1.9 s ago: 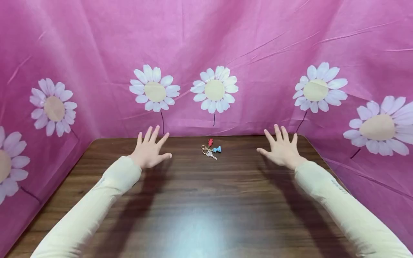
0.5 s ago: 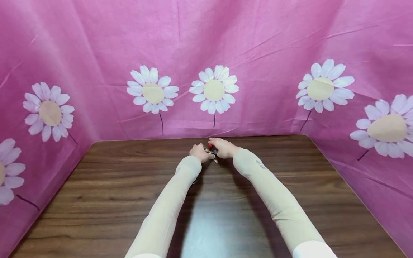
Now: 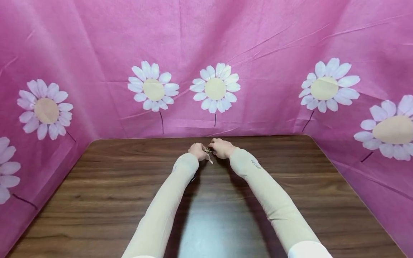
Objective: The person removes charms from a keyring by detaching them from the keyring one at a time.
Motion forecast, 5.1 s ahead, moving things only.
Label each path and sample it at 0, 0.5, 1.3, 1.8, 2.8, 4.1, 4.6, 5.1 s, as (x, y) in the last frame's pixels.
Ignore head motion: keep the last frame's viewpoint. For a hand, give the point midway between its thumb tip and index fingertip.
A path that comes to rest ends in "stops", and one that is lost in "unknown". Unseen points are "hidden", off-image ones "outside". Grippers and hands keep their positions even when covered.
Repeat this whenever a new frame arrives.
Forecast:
small red charm: hidden hidden hidden hidden (223, 158) (227, 152) (228, 150) (230, 148)
left hand: (211, 157) (211, 157) (212, 163) (212, 159) (214, 155) (218, 147) stops
right hand: (215, 152) (218, 155) (218, 159) (221, 156) (222, 161) (228, 152) (226, 148) (223, 147)

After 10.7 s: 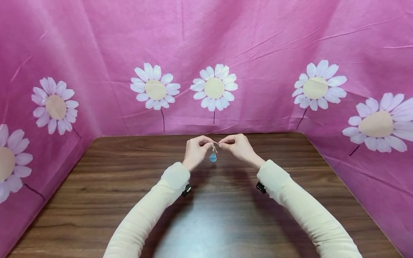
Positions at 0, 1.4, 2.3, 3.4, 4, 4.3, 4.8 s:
keyring with key and blue charm: (214, 151) (214, 153) (214, 154) (220, 150) (225, 156) (216, 156) (213, 152)
left hand: (217, 143) (219, 145) (220, 146) (220, 141) (226, 148) (224, 148) (219, 145)

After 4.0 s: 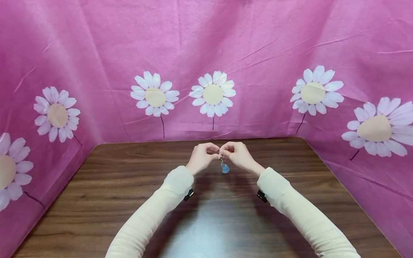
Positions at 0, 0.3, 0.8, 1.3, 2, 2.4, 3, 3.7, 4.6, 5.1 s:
keyring with key and blue charm: (223, 161) (215, 161) (211, 158) (211, 157) (214, 162) (213, 160) (211, 160) (211, 157) (212, 162) (214, 162)
left hand: (224, 153) (223, 153) (217, 150) (215, 150) (218, 151) (218, 150) (215, 149) (215, 149) (218, 154) (219, 154)

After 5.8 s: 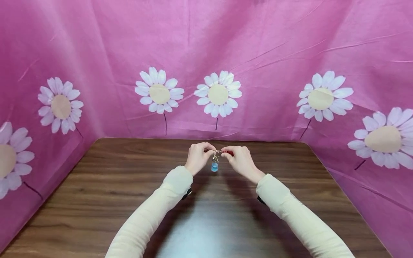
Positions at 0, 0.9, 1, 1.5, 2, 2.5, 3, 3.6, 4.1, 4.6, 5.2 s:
keyring with key and blue charm: (216, 159) (206, 146) (206, 145) (196, 150) (204, 157) (206, 162) (207, 161) (202, 160) (204, 158) (208, 149) (214, 151)
right hand: (225, 153) (230, 150) (234, 150) (237, 153) (231, 154) (232, 156) (233, 160) (233, 160) (233, 149) (212, 149) (216, 150)

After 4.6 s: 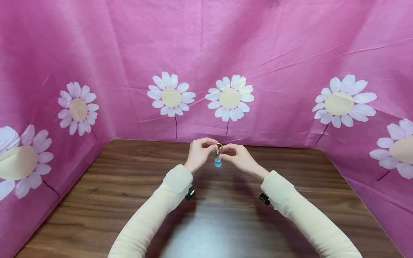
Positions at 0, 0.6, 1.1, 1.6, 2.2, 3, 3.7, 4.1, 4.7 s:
keyring with key and blue charm: (218, 154) (224, 155) (224, 153) (224, 155) (228, 156) (232, 156) (226, 157) (225, 161) (220, 164)
left hand: (221, 145) (224, 144) (226, 147) (228, 151) (228, 150) (231, 152) (226, 153) (222, 155) (218, 156)
right hand: (223, 154) (226, 155) (232, 153) (233, 156) (234, 155) (233, 152) (227, 152) (222, 154) (219, 155)

